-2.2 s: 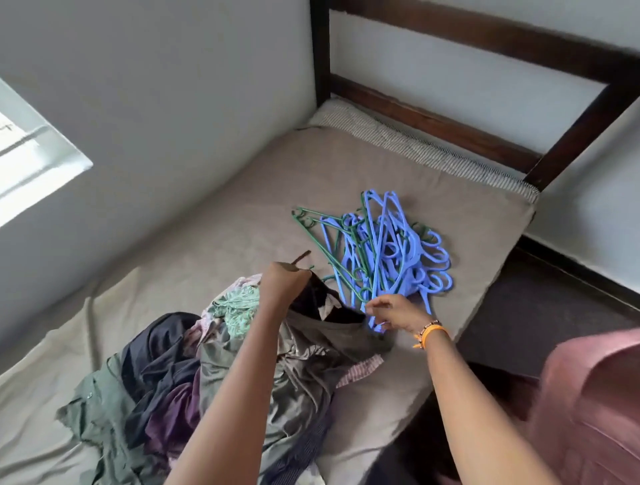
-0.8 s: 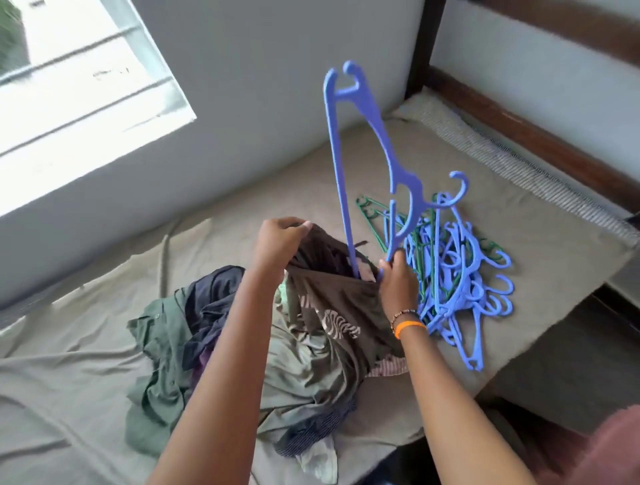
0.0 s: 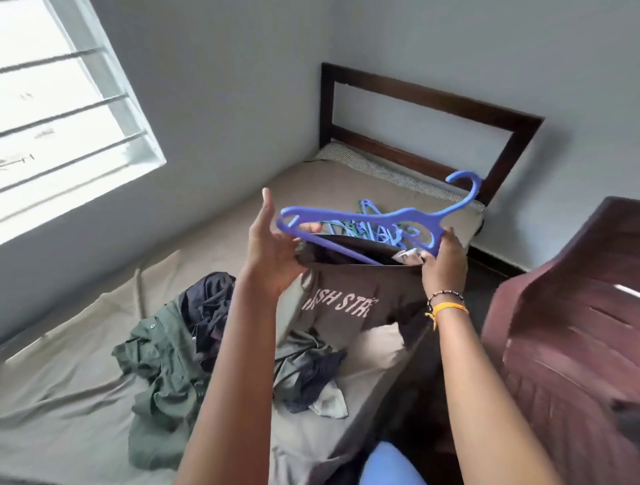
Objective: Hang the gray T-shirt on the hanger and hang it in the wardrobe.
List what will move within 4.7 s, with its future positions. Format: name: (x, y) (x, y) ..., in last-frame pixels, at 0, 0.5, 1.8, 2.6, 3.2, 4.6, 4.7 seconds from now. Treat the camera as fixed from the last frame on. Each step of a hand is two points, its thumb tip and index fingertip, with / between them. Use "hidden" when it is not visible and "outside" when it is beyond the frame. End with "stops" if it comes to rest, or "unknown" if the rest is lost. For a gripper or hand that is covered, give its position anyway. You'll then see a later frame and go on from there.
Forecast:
gray printed T-shirt: (340, 315) (424, 385) hidden hidden hidden hidden hidden
blue plastic hanger: (400, 225) (537, 310) hidden hidden hidden hidden hidden
left hand: (281, 187)/(324, 228) (416, 243)/(421, 254) unknown
right hand: (434, 255)/(437, 235) (570, 306)/(567, 314) unknown

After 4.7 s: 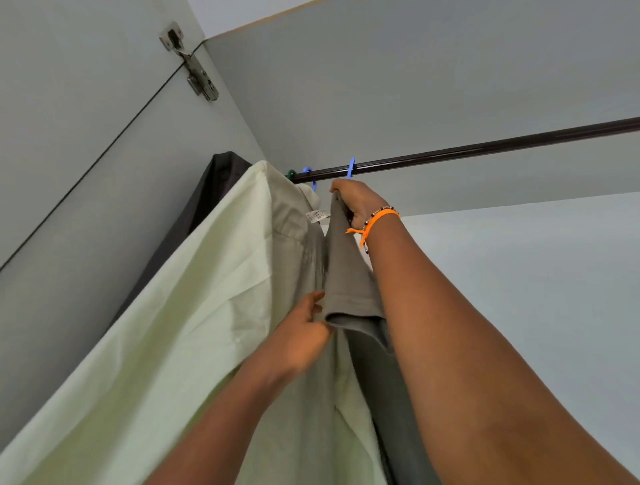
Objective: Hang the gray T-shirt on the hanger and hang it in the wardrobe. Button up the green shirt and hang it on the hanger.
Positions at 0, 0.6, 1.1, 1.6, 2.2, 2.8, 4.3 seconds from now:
gray printed T-shirt: (368, 340) (186, 311) (186, 311) (186, 311) hidden hidden hidden
blue plastic hanger: (350, 173) (324, 153) (324, 153) hidden hidden hidden hidden
left hand: (343, 310)/(340, 288) (248, 383)/(269, 351) unknown
right hand: (335, 193)/(333, 198) (253, 368)/(241, 347) unknown

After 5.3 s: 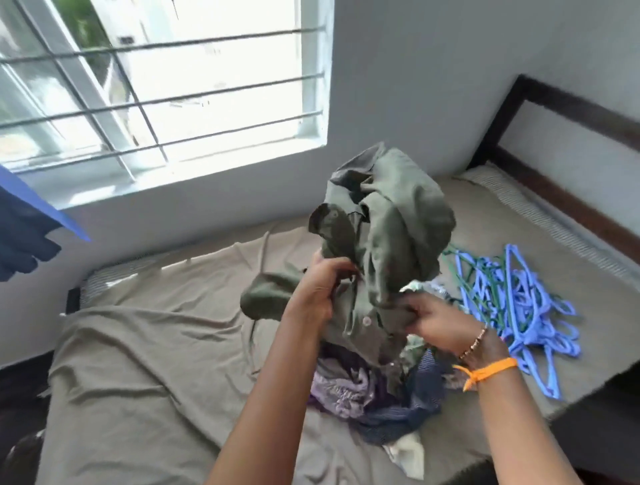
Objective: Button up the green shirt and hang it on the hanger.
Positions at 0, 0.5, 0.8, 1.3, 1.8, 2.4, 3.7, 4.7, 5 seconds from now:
green button-up shirt: (375, 250) (477, 307) (567, 357) (548, 387) (555, 377) (535, 360) outside (393, 330) (392, 325)
left hand: (356, 272)/(358, 258) (535, 311)/(513, 231) (626, 309)/(592, 257) (552, 252)/(550, 236) (492, 296)/(470, 274) (467, 181)/(449, 178) outside (400, 273)/(390, 268) (387, 284)/(386, 280)

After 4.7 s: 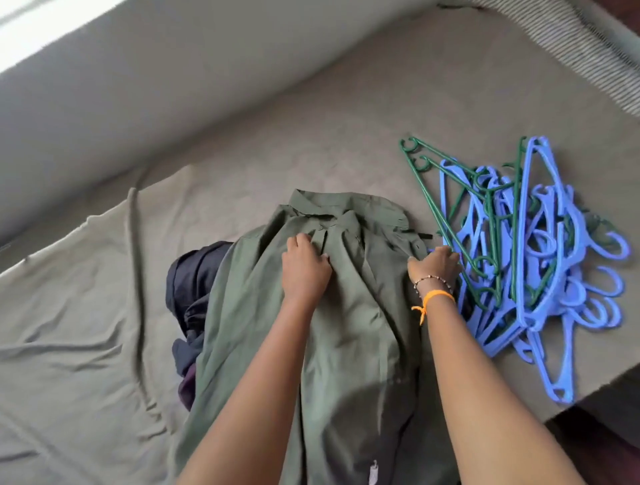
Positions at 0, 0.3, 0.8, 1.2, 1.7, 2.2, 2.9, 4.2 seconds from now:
green button-up shirt: (325, 335) (325, 323) (327, 327) (310, 341) (322, 348) (306, 360) (308, 348) (305, 344)
left hand: (323, 254)/(308, 244) (303, 276)/(305, 264) (336, 290)/(354, 260) (386, 261)/(378, 293) (372, 208)/(388, 208) (329, 324)/(335, 308) (331, 308)/(317, 288) (313, 320)/(309, 320)
right hand: (416, 261)/(432, 256) (418, 250)/(423, 250) (416, 257)/(430, 253) (400, 307)/(396, 273) (410, 413)/(392, 364) (321, 283)/(314, 276) (376, 285)/(376, 274) (358, 302)/(358, 302)

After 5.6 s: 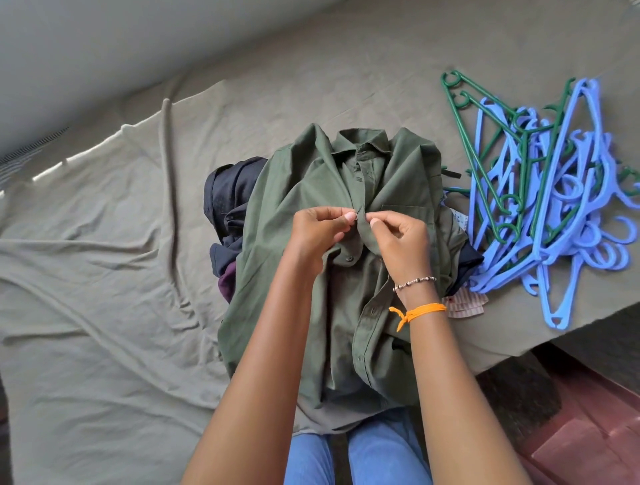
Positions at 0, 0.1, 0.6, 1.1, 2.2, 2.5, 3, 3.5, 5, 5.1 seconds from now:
green button-up shirt: (335, 265) (335, 265) (334, 264) (335, 265) (333, 273) (331, 281) (330, 288) (330, 286) (332, 314) (334, 306)
left hand: (354, 217)/(355, 216) (354, 218)/(355, 217) (352, 222)/(354, 225) (332, 243)/(346, 236) (346, 265)/(343, 262) (344, 273)/(342, 275) (346, 281)/(350, 289) (348, 277)/(347, 285) (323, 366)/(336, 352) (342, 352)/(350, 340)
right hand: (371, 221)/(362, 216) (360, 221)/(359, 219) (355, 227)/(359, 229) (396, 217)/(399, 222) (373, 271)/(376, 268) (355, 276)/(359, 271) (355, 280)/(359, 276) (352, 286)/(357, 285) (403, 351)/(402, 349) (400, 354)/(396, 344)

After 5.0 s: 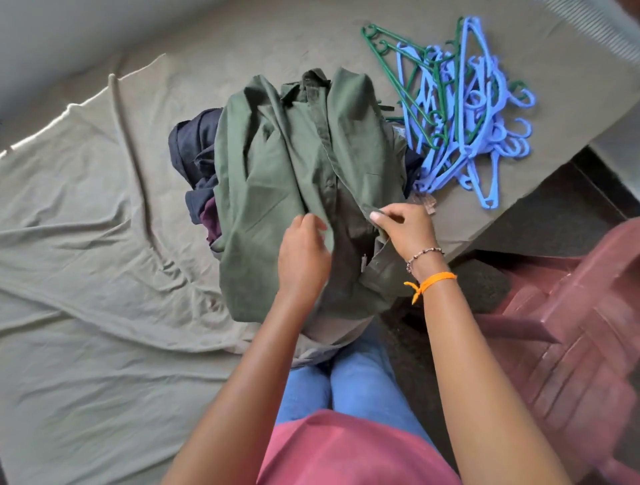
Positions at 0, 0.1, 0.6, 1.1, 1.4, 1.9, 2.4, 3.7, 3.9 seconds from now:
left hand: (311, 241)/(319, 230) (325, 233)/(329, 225) (323, 234)/(319, 232) (328, 224)/(325, 227) (331, 225)/(327, 227) (340, 236)/(343, 240) (342, 235)/(344, 237) (307, 253)/(311, 245) (305, 272)/(317, 261)
right hand: (372, 215)/(372, 217) (371, 220)/(367, 216) (351, 223)/(354, 220) (348, 231)/(349, 230) (349, 232)/(352, 230) (346, 231)/(351, 228) (350, 233)/(346, 231) (376, 239)/(381, 238) (361, 257)/(362, 265)

